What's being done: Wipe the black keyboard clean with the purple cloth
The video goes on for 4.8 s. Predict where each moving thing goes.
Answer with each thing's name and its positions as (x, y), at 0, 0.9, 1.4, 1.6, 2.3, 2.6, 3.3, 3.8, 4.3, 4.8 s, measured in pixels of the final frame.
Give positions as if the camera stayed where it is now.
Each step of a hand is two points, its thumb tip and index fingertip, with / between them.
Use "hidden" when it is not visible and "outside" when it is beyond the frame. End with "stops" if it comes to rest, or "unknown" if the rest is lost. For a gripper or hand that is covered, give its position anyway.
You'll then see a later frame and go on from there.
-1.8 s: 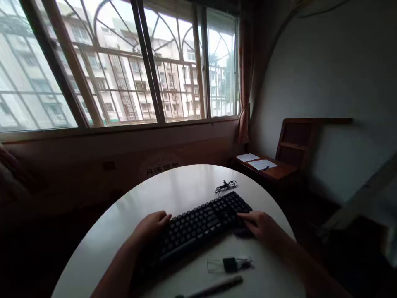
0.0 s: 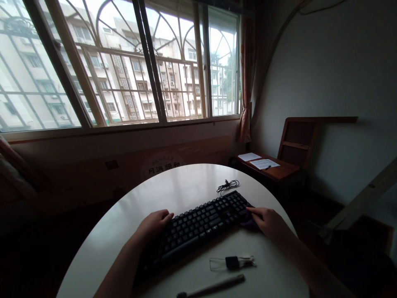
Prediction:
purple cloth: (249, 223) (249, 223) (251, 221) (250, 223) (245, 225) (245, 224) (251, 219) (257, 212) stops
right hand: (253, 214)/(246, 209) (254, 213)/(246, 208) (255, 213)/(250, 210) (254, 214)/(247, 209) (249, 218)/(242, 209) (249, 216)/(245, 216) (254, 210)/(247, 206) (255, 203)/(250, 198) (248, 205)/(248, 203) (247, 206)/(248, 205)

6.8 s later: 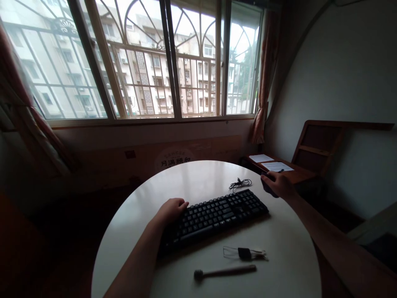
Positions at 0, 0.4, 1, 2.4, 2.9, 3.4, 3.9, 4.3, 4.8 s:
purple cloth: (269, 186) (239, 192) (245, 191) hidden hidden (253, 189) (253, 188) (253, 189) (249, 186)
left hand: (188, 203)/(184, 211) (188, 203)/(184, 211) (187, 203)/(183, 211) (188, 203)/(183, 210) (187, 202)/(183, 210) (195, 210)/(191, 209) (196, 206)/(191, 208) (194, 204)/(188, 208) (201, 204)/(197, 197)
right hand: (262, 176)/(265, 180) (238, 191)/(240, 194) (244, 190)/(245, 192) (241, 192)/(242, 195) (240, 193)/(240, 196) (251, 187)/(252, 192) (252, 185)/(254, 191) (250, 188)/(250, 193) (247, 185)/(245, 189)

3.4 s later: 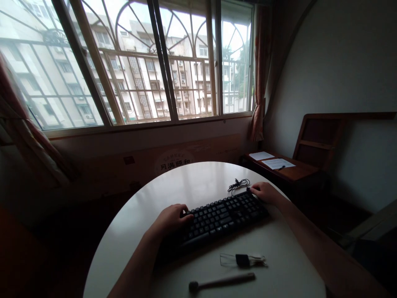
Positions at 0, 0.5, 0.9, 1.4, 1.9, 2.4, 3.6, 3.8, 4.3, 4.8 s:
left hand: (192, 216)/(188, 215) (192, 212)/(188, 214) (190, 210)/(185, 214) (198, 210)/(194, 202) stops
right hand: (250, 189)/(251, 193) (250, 186)/(253, 192) (249, 189)/(249, 194) (246, 187)/(244, 191) (250, 194)/(255, 202) (248, 191)/(250, 198) (247, 192)/(249, 199) (245, 190)/(246, 196) (246, 189)/(245, 193) (245, 191)/(240, 189)

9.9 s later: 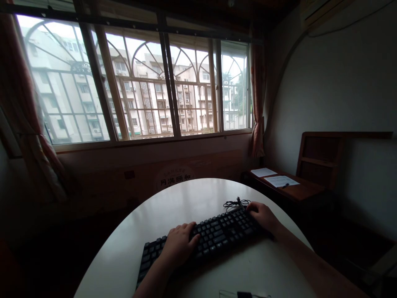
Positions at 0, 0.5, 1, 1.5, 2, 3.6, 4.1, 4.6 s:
purple cloth: hidden hidden hidden hidden hidden hidden (272, 234) (269, 243)
right hand: (250, 212)/(246, 212) (250, 212)/(246, 212) (250, 212)/(246, 212) (250, 212)/(246, 212) (250, 212)/(246, 211) (248, 212)/(241, 205) (258, 221)/(247, 211) (261, 226)/(250, 212)

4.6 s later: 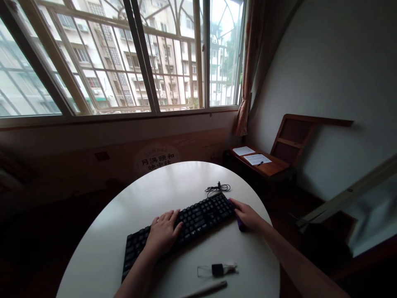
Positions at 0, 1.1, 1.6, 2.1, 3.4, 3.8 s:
purple cloth: (241, 223) (242, 217) (244, 220) (245, 213) stops
right hand: (236, 211)/(228, 198) (236, 210)/(226, 197) (238, 214)/(227, 201) (247, 225)/(236, 209) stops

